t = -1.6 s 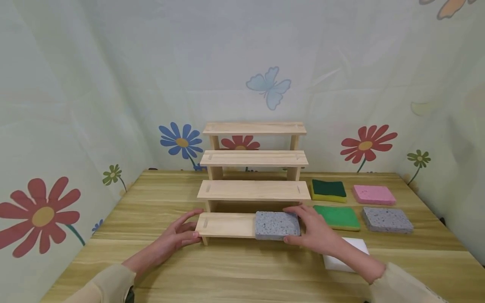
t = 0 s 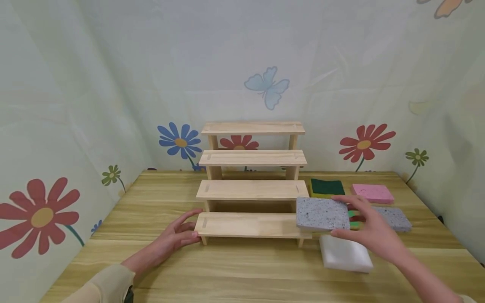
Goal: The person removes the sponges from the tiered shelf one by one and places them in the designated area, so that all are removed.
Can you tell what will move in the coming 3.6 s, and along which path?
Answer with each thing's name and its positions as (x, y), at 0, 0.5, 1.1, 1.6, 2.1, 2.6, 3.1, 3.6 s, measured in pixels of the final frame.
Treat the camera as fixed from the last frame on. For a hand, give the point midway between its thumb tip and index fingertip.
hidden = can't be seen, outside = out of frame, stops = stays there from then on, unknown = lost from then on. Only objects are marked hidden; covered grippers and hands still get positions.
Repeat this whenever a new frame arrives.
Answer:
gray speckled sponge: (322, 214) (358, 211) (391, 224) (401, 235) (402, 247) (402, 253) (402, 257) (403, 257)
right hand: (323, 211) (361, 210) (390, 222) (402, 233) (402, 243) (402, 247) stops

